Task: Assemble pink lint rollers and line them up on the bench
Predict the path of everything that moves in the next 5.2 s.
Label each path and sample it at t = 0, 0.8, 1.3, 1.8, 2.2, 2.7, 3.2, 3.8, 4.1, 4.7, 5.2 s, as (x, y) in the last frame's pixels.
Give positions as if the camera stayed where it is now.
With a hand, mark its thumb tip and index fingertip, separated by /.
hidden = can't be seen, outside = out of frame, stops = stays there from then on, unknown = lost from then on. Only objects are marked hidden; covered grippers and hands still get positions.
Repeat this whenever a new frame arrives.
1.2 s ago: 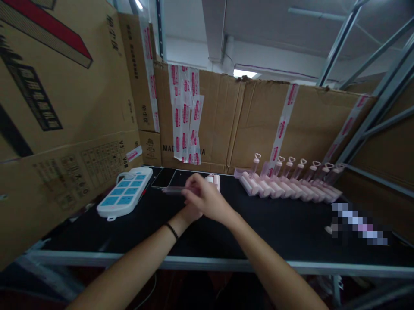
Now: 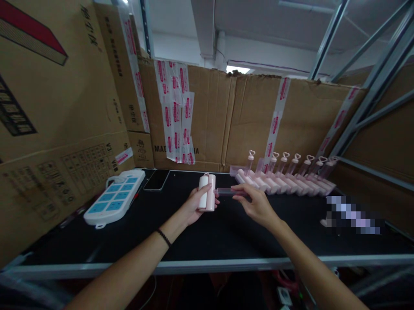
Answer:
pink and white lint roller head: (207, 193) (206, 195) (205, 194) (205, 194) (207, 195) (220, 194) (200, 198) (203, 210) (200, 217) (200, 221) (205, 217)
translucent pink handle: (230, 192) (227, 194) (226, 192) (226, 190) (226, 194) (227, 177) (191, 172) (212, 177) (213, 184) (217, 188) (214, 185)
pink heart-loop end cap: (207, 174) (207, 174) (207, 174) (207, 174) (207, 174) (206, 175) (206, 176) (220, 167) (219, 176) (222, 180) (219, 175)
left hand: (213, 185)/(215, 189) (212, 186)/(216, 193) (211, 185)/(214, 191) (212, 185)/(215, 191) (215, 187)/(217, 193) (218, 190)/(211, 177) (200, 178)/(200, 180) (213, 186)/(216, 183) (216, 188)/(219, 189) (219, 189)/(217, 201) (217, 187)/(217, 191)
right hand: (236, 197)/(233, 191) (236, 198)/(228, 193) (234, 196)/(228, 193) (231, 193)/(230, 190) (231, 194)/(232, 196) (225, 173)/(231, 177) (204, 175)/(206, 170) (223, 162)/(223, 166) (220, 170)/(221, 175) (221, 173)/(222, 179) (219, 169)/(220, 176)

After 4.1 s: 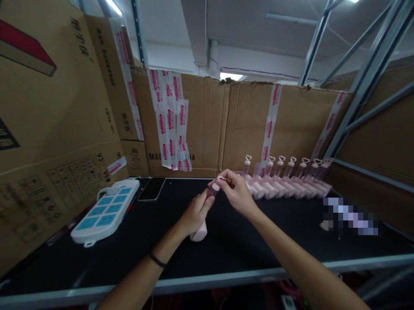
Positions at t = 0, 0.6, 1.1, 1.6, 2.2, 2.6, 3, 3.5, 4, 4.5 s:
pink and white lint roller head: (199, 229) (198, 234) (203, 229) (200, 219) (205, 223) (209, 209) (198, 197) (188, 182) (211, 192) (210, 200)
translucent pink handle: (211, 193) (214, 197) (211, 194) (208, 192) (208, 192) (204, 185) (184, 179) (171, 165) (206, 170) (205, 182)
pink heart-loop end cap: (217, 185) (220, 189) (216, 183) (212, 180) (212, 180) (203, 168) (176, 165) (161, 150) (204, 154) (204, 167)
translucent roller cover: hidden hidden hidden hidden hidden hidden (235, 174) (216, 197) (210, 208) (210, 208)
left hand: (214, 197)/(217, 198) (216, 199)/(216, 210) (215, 196)/(216, 199) (212, 194)/(210, 198) (212, 194)/(212, 196) (208, 192)/(205, 198) (192, 185)/(190, 190) (184, 170)/(180, 175) (213, 176)/(206, 182) (212, 190)/(207, 192)
right hand: (217, 179)/(218, 183) (218, 182)/(220, 187) (216, 178)/(217, 184) (213, 176)/(213, 181) (213, 174)/(212, 180) (223, 164)/(219, 168) (226, 175)/(226, 176) (193, 201)/(196, 202) (239, 181)/(237, 190) (237, 193)/(234, 199)

